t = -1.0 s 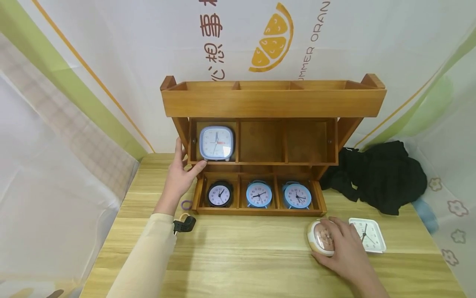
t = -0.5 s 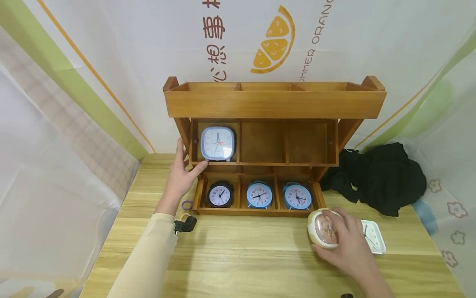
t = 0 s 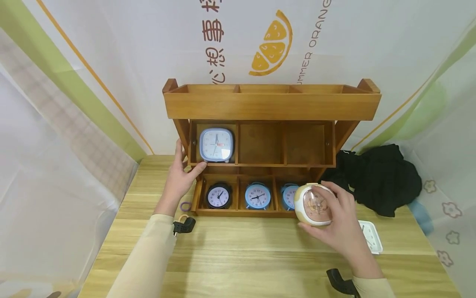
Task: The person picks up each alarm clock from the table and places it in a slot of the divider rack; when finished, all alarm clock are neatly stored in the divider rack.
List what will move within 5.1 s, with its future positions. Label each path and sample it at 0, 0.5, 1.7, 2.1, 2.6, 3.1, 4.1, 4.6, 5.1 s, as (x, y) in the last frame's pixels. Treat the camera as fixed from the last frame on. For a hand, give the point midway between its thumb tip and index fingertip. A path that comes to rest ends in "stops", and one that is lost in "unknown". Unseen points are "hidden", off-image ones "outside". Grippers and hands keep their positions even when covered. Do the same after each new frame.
round cream alarm clock with pink face: (315, 205) (291, 166) (259, 146) stops
white square alarm clock: (368, 237) (368, 237) (368, 237) (368, 237) (368, 237) (368, 237) (357, 235) stops
right hand: (307, 207) (282, 168) (250, 148) (250, 147) (253, 153) (278, 181) (351, 230) stops

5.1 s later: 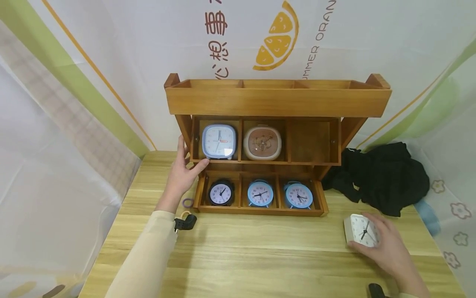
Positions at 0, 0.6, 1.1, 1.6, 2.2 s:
white square alarm clock: (362, 232) (359, 193) (341, 166) (324, 154) (311, 144)
right hand: (358, 229) (355, 194) (334, 168) (317, 156) (303, 143)

